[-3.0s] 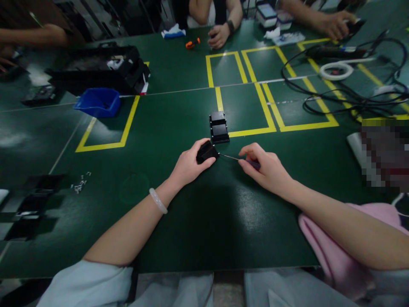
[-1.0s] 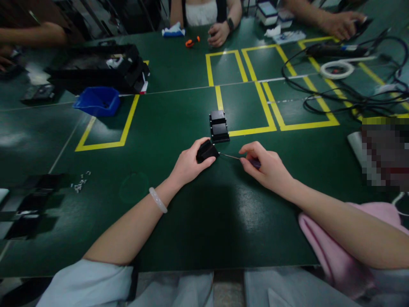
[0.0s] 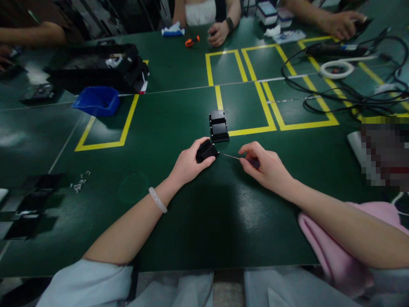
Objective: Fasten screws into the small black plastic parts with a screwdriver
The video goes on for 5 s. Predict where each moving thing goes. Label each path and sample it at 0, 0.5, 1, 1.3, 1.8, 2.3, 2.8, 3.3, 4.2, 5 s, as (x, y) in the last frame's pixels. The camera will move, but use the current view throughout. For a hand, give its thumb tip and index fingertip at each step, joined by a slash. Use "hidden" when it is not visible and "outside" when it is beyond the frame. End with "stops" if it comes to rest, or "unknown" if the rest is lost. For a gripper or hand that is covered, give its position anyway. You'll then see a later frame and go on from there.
right hand: (242, 161)/(240, 156) (242, 161)/(240, 156) (242, 162)/(240, 156) (243, 160)/(241, 156) (242, 160)/(240, 156) (243, 162)/(242, 158) (244, 163)/(246, 163) (245, 163)/(245, 163) (239, 166)/(241, 168) (242, 162)/(240, 161)

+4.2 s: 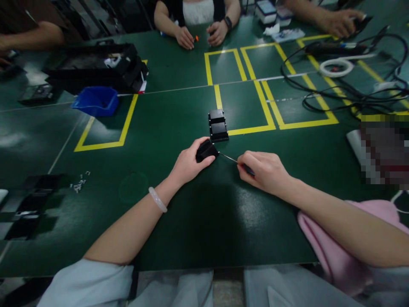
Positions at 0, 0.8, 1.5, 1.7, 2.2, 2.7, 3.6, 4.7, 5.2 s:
right hand: (239, 165)/(240, 167) (241, 161)/(239, 160) (241, 161)/(241, 157) stops

